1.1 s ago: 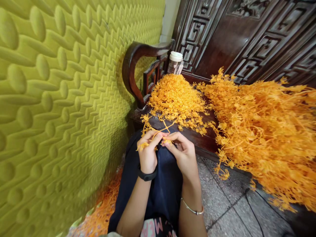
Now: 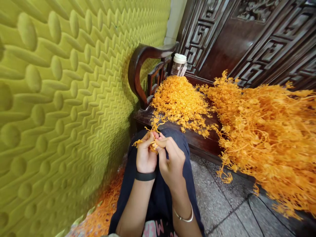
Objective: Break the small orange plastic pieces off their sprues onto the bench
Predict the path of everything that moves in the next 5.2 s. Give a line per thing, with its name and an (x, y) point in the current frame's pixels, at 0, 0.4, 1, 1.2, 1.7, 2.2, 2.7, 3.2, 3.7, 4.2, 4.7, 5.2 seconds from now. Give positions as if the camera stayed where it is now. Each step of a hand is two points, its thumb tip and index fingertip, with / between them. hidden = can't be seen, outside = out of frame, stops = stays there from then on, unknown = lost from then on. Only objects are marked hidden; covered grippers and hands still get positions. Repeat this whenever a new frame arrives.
orange plastic branched sprue: (152, 136) (145, 137) (144, 136) (146, 137) (149, 135) (155, 138) (164, 140) (168, 145) (171, 145) (165, 152) (149, 134) (155, 134)
small orange plastic piece: hidden hidden hidden hidden hidden hidden hidden (178, 138) (184, 140) (210, 138) (177, 135) hidden
left hand: (156, 132)/(155, 138) (145, 131)/(144, 132) (141, 126)/(143, 129) (145, 127)/(148, 129) (140, 126)/(153, 121) (152, 129)/(161, 126) (167, 132)/(170, 139) (177, 142)/(175, 145) (181, 145)/(179, 148) (171, 148)/(175, 150) (147, 130)/(151, 128) (161, 135)/(165, 144)
right hand: (162, 147)/(154, 149) (157, 148)/(152, 150) (184, 134)/(192, 121) (178, 137)/(183, 123) (163, 147)/(157, 140) (163, 146)/(162, 146) (182, 138)/(180, 133) (177, 139)/(174, 135) (183, 140)/(183, 140) (207, 136)/(211, 136) (181, 143)/(179, 136) (200, 141)/(203, 127)

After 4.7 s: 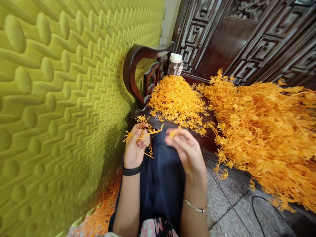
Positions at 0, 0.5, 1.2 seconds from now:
orange plastic branched sprue: (145, 134) (151, 133) (158, 142)
left hand: (142, 130)/(147, 128) (156, 134)/(161, 143) (172, 147)/(162, 156)
right hand: (176, 141)/(174, 135) (194, 138)/(197, 125) (171, 140)/(170, 141)

